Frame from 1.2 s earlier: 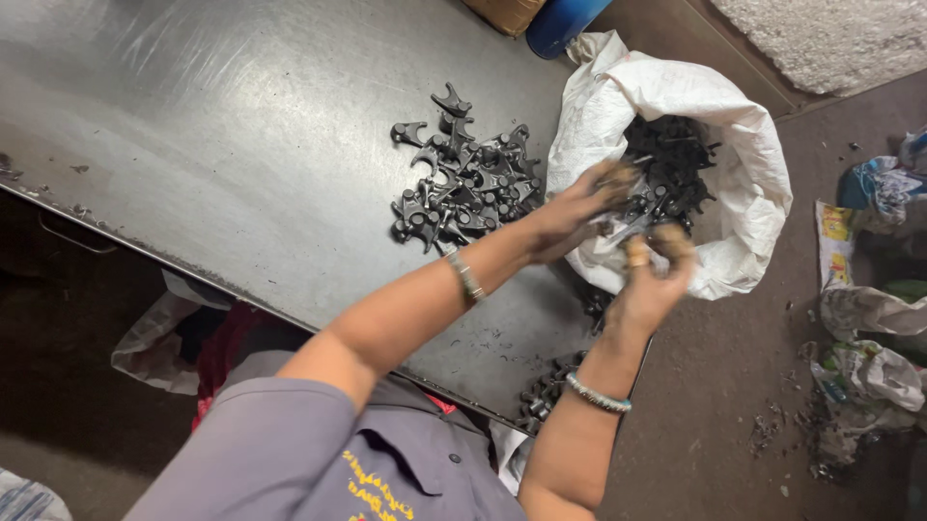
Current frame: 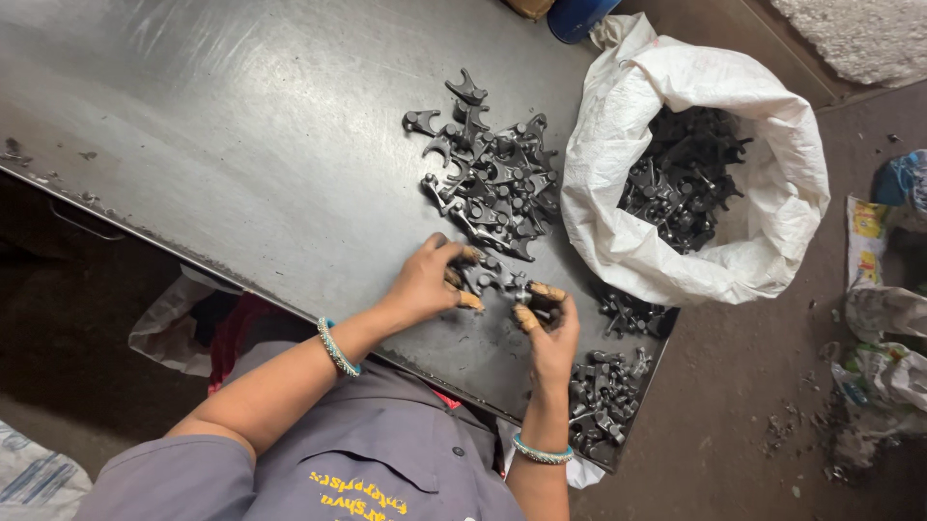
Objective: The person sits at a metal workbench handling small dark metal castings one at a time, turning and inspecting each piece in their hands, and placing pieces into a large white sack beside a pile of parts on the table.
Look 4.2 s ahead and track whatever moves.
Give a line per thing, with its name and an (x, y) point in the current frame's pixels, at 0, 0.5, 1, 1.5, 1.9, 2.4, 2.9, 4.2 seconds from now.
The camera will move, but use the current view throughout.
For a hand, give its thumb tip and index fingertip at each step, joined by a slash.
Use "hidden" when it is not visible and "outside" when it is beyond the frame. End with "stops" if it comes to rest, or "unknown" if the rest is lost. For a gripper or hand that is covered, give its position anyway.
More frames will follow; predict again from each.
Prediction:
dark forked metal casting: (461, 272) (458, 277) (483, 278) (465, 290) (467, 281) (468, 282) (551, 300) (430, 297)
dark forked metal casting: (533, 297) (522, 282) (536, 302) (501, 283) (533, 318) (522, 324) (496, 353) hidden
left hand: (475, 296)/(471, 252) (460, 232)/(478, 252) (471, 260)/(489, 267) (466, 258)/(489, 272) (458, 245)/(481, 262) (456, 242)/(484, 265) (576, 261)/(578, 288) (445, 248)/(475, 274)
right hand: (519, 307)/(536, 289) (522, 295)/(540, 268) (544, 312)/(553, 296) (505, 291)/(505, 259) (520, 326)/(538, 303) (515, 334)/(532, 305) (495, 371)/(507, 337) (487, 292)/(499, 274)

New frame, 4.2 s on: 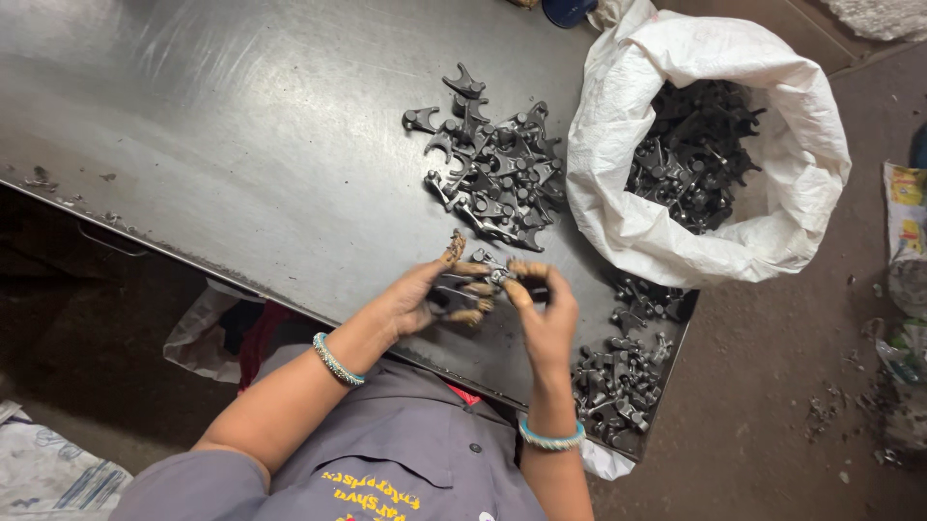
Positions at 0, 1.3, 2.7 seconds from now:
dark forked metal casting: (443, 294) (432, 274) (461, 255)
shiny forked metal casting: (494, 271) (493, 284) (497, 301)
left hand: (455, 244)/(487, 268) (440, 229)/(464, 245) (474, 240)/(482, 239)
right hand: (500, 285)/(511, 267) (521, 291)/(538, 274) (494, 314)/(499, 286)

